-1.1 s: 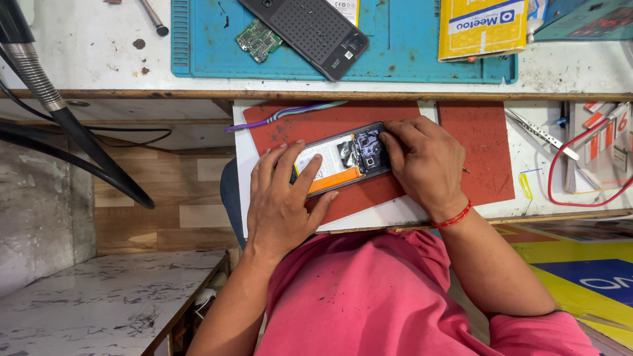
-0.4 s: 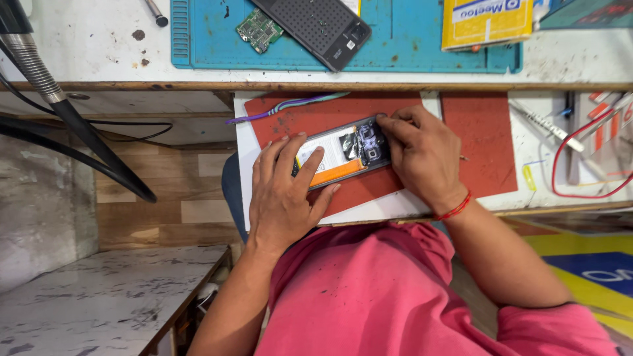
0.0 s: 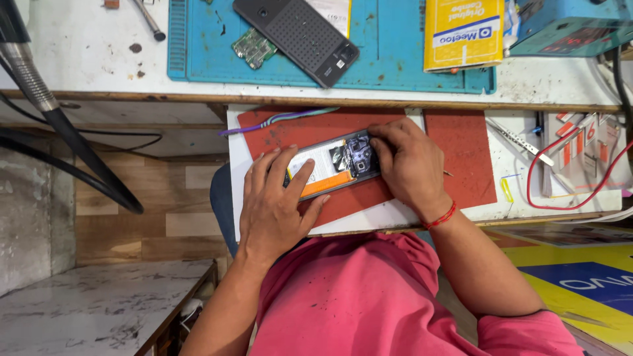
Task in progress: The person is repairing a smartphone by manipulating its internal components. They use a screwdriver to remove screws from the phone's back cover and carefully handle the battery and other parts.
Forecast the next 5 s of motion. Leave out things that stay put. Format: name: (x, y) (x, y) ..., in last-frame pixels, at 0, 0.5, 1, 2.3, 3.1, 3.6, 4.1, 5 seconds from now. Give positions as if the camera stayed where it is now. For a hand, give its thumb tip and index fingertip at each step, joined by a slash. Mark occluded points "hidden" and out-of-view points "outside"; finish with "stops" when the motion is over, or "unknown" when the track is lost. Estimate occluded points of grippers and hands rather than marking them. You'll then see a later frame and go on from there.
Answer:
yellow and black screwdriver: hidden (402, 141) (436, 131) (426, 129) (419, 138) (419, 142) (426, 132) (408, 136)
left hand: (323, 198)/(309, 164) (325, 199)/(309, 163) (322, 199)/(307, 165) (375, 183)/(361, 144) (364, 161)/(358, 152) (366, 165)/(358, 153) (371, 168)/(360, 151) (373, 172)/(362, 152)
right hand: (374, 143)/(373, 132) (383, 139)/(384, 122) (428, 125)/(463, 117) (415, 130)/(456, 128) (412, 139)/(456, 127) (411, 141)/(457, 134) (416, 135)/(462, 134) (397, 141)/(430, 134)

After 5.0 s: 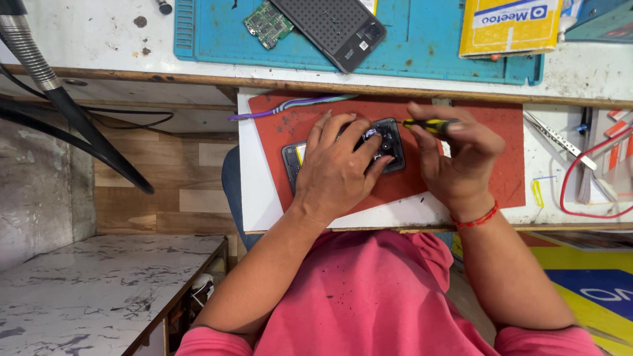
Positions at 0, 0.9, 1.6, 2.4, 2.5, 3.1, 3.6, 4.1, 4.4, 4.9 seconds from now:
yellow and black screwdriver: (429, 125) (420, 83) (420, 83) hidden hidden hidden hidden hidden hidden hidden
left hand: (387, 161)/(377, 139) (342, 186)/(322, 142) (338, 188)/(320, 145) stops
right hand: (416, 129)/(454, 123) (408, 98)/(416, 82) (406, 105)/(410, 80) outside outside (324, 8)/(337, 5) (375, 67)/(393, 67) (392, 139)/(394, 134) (399, 143)/(395, 138) (415, 137)/(412, 127)

